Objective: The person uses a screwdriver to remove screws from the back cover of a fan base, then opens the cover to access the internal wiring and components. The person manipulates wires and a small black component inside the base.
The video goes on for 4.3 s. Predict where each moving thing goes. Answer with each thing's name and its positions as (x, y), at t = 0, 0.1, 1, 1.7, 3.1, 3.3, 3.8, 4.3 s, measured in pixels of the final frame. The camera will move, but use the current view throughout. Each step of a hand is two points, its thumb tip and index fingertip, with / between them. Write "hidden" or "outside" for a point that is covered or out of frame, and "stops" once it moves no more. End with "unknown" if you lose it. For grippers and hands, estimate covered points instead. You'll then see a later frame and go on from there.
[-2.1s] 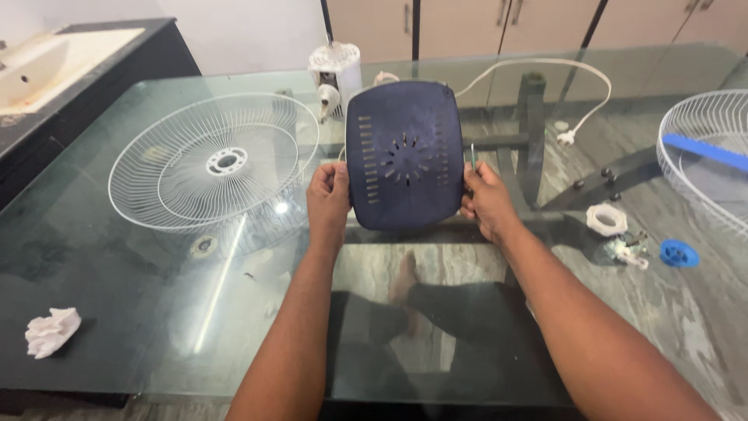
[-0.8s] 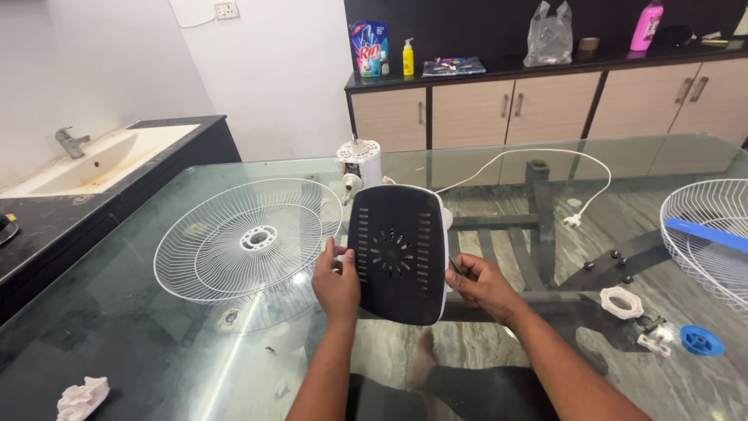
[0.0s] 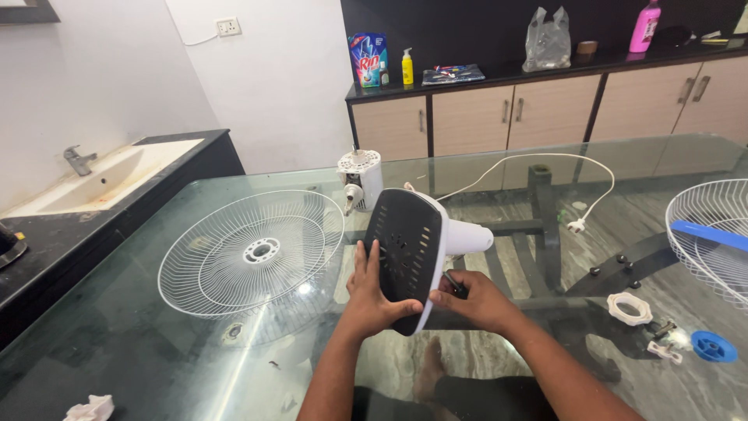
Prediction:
black vented base cover: (404, 257) (403, 257) (402, 261) (408, 268) (413, 273) stops
white fan base with wiring: (432, 250) (433, 252) (427, 256) (427, 263) (422, 268) stops
green-handled screwdriver: (456, 284) (463, 283) (489, 258) (503, 254) (514, 233) stops
left hand: (422, 313)/(370, 243) (419, 311)/(370, 245) (410, 296)/(354, 247) (411, 291)/(359, 247) (410, 289)/(375, 253) stops
right hand: (432, 297)/(446, 301) (444, 287)/(456, 293) (475, 254)/(479, 247) (489, 254)/(500, 249) (506, 231)/(499, 230) (510, 227)/(501, 230) (513, 230)/(498, 235) (519, 229)/(503, 231)

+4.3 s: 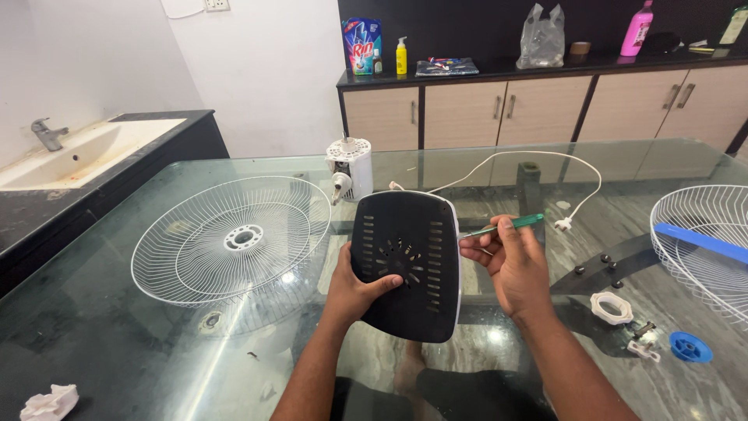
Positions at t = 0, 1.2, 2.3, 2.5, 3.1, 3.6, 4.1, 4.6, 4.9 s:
green-handled screwdriver: (504, 226) (512, 226) (509, 226) (500, 232) (481, 256) (472, 258) stops
left hand: (401, 281)/(366, 241) (403, 281)/(363, 233) (407, 279)/(340, 226) (405, 278)/(339, 225) (381, 255)/(361, 229) (374, 250)/(359, 231) (360, 258)/(352, 231) stops
right hand: (509, 221)/(493, 223) (505, 226)/(497, 223) (500, 223)/(493, 223) (482, 229)/(485, 225) (467, 242)/(462, 229) (447, 254)/(457, 239) (447, 256)/(457, 243) (457, 272)/(457, 243) (445, 269)/(454, 234)

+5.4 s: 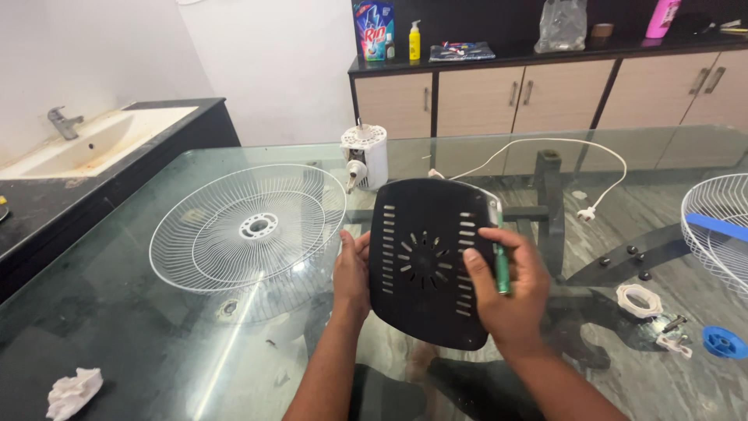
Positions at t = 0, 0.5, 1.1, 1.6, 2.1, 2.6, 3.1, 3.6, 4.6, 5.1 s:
black vented base cover: (429, 262) (553, 190) (553, 181) (528, 225) (541, 219) stops
white fan base with wiring: (432, 253) (436, 253) (407, 239) (403, 233) (401, 233) (408, 247) (418, 257) (422, 254) (427, 253) (430, 253)
green-handled screwdriver: (500, 254) (551, 243) (601, 232) (530, 247) (510, 253) (519, 251) (469, 262) (444, 278) (448, 269) (450, 270)
left hand: (343, 230)/(380, 228) (387, 240)/(399, 249) (356, 232)/(371, 239) (352, 233)/(367, 238) (351, 227)/(368, 240) (355, 228)/(355, 228) (375, 236)/(387, 236) (388, 246)/(394, 241) (401, 258)/(401, 251) (397, 261)/(402, 250)
right hand: (470, 249)/(484, 231) (616, 209)/(636, 208) (573, 217)/(600, 211) (533, 252)/(527, 237) (496, 250)/(505, 245) (495, 242)/(514, 234) (462, 261)/(469, 249) (434, 276)/(436, 266) (435, 268)/(438, 263) (434, 267)/(442, 261)

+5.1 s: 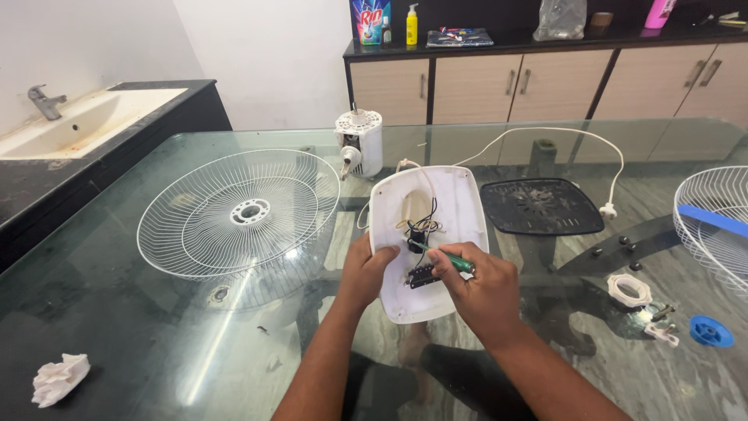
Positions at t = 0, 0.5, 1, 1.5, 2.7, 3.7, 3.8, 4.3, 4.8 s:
right hand: (431, 255)/(439, 248) (431, 248)/(439, 254) (434, 248)/(440, 255) (433, 248)/(440, 256) (439, 246)/(440, 244) (440, 249)/(442, 242) (440, 247)/(442, 240) (442, 254)/(438, 241) (447, 248)/(449, 246)

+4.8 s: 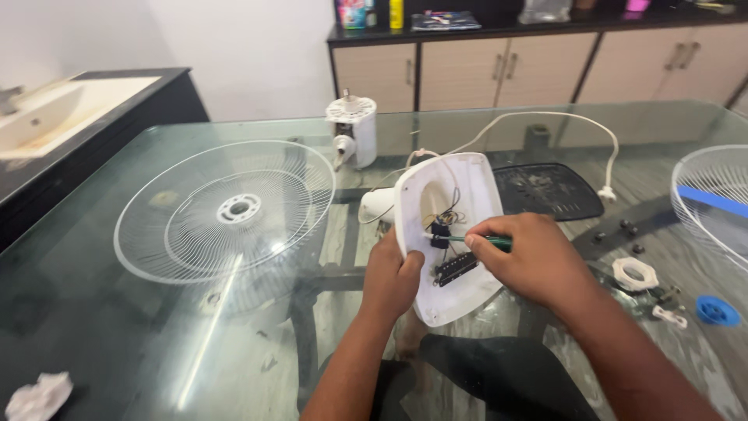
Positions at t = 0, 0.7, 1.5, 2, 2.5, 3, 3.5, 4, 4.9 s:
green-handled screwdriver: (479, 240) (456, 241) (450, 241) (464, 240) (470, 245) (471, 250) stops
left hand: (414, 254)/(419, 229) (414, 260)/(420, 233) (412, 259)/(414, 235) (407, 253)/(414, 222) (419, 249)/(406, 219) (428, 250)/(425, 228) stops
right hand: (472, 243)/(472, 239) (463, 248)/(466, 252) (451, 249)/(459, 245) (456, 237)/(465, 237) (462, 253)/(465, 233) (460, 256)/(460, 234) (461, 251)/(466, 242) (459, 257)/(467, 245) (459, 258)/(465, 239)

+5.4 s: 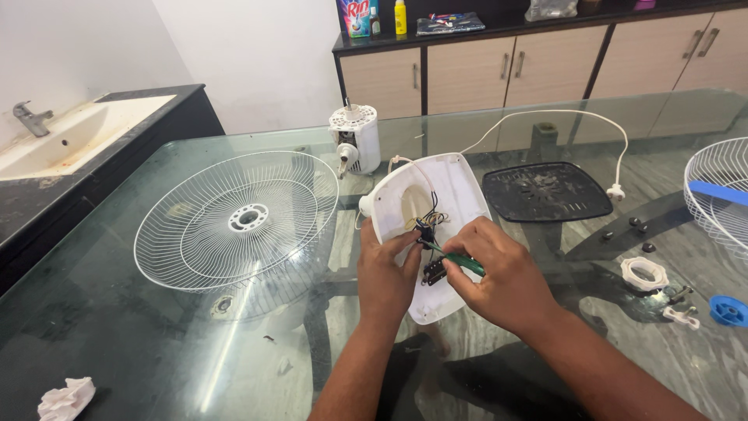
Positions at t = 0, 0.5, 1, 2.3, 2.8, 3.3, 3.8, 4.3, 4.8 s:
green-handled screwdriver: (457, 258) (458, 262) (461, 264) (467, 261) (468, 260) (460, 256) (460, 259) (458, 258) (475, 257)

